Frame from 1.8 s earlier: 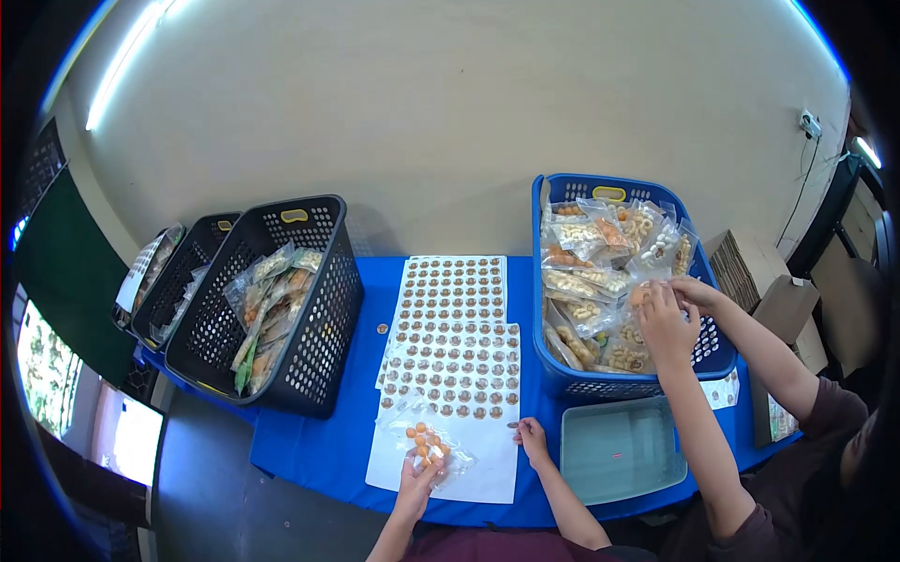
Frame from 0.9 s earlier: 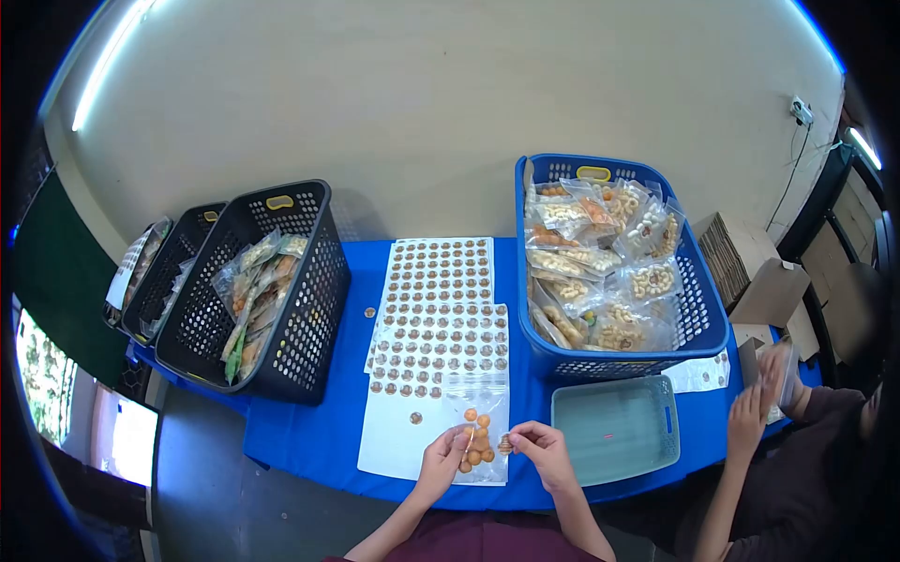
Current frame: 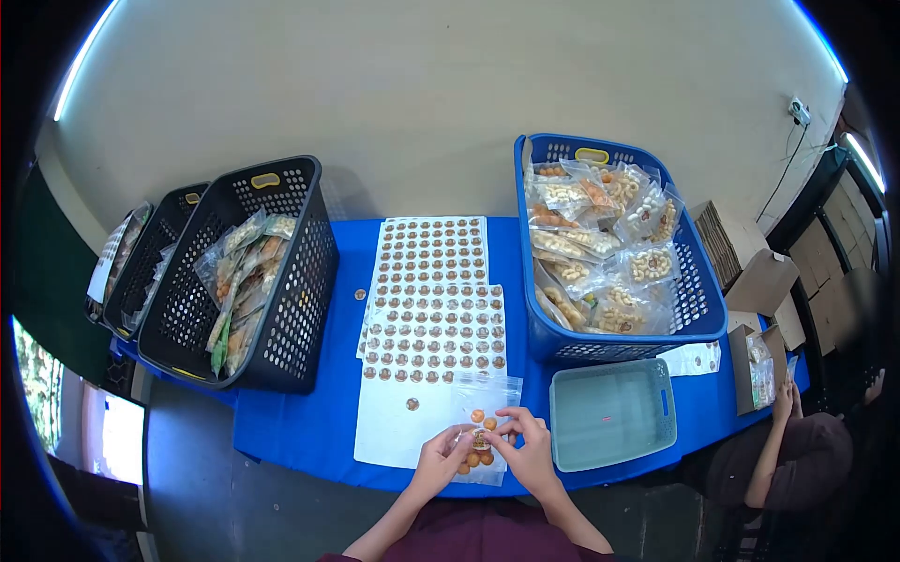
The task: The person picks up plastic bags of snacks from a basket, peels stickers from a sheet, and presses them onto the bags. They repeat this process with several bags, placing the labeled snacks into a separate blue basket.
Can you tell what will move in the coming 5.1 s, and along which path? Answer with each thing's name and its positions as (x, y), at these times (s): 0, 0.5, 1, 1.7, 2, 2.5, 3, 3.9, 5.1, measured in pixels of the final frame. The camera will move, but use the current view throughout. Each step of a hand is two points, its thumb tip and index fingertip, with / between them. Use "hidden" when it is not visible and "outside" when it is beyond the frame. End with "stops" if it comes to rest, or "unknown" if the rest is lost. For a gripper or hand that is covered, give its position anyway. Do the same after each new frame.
clear bag of orange snack balls: (482, 433) (481, 430) (484, 433) (496, 430) (494, 429) (503, 429) (501, 424) (437, 421) (422, 434)
round brown sticker: (480, 440) (479, 435) (483, 439) (493, 438) (491, 438) (499, 436) (500, 428) hidden hidden
left hand: (470, 436)/(477, 431) (469, 434)/(478, 430) (476, 441)/(483, 432) (497, 453)/(492, 436) (496, 452)/(492, 435) (504, 449)/(504, 434) (498, 442)/(503, 429) (434, 422)/(444, 426) (413, 437)/(420, 435)
right hand: (487, 437)/(500, 418) (487, 440)/(493, 423) (489, 446)/(491, 430) (507, 428)/(497, 420) (504, 435)/(498, 424) (512, 431)/(507, 420) (517, 424)/(504, 413) (444, 439)/(443, 419) (428, 436)/(423, 430)

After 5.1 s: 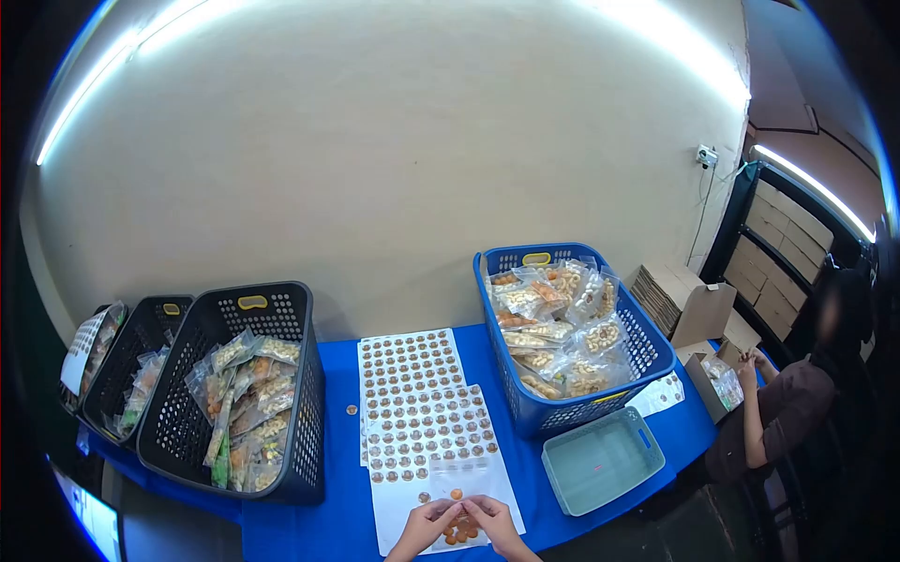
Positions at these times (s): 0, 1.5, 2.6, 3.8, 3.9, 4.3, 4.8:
clear bag of orange snack balls: (460, 506) (441, 538) (517, 440) (576, 381) stops
left hand: (457, 507)/(459, 506) (434, 510)/(440, 520) (548, 411)/(546, 417) (577, 413)/(568, 398) (569, 430)/(559, 417) (496, 443)/(489, 433) (350, 456)/(345, 445)
right hand: (468, 503)/(460, 501) (458, 548)/(456, 535) (598, 477)/(597, 473) (696, 405)/(668, 394) (694, 399)/(668, 388) (671, 396)/(642, 386) (670, 422)/(645, 405)

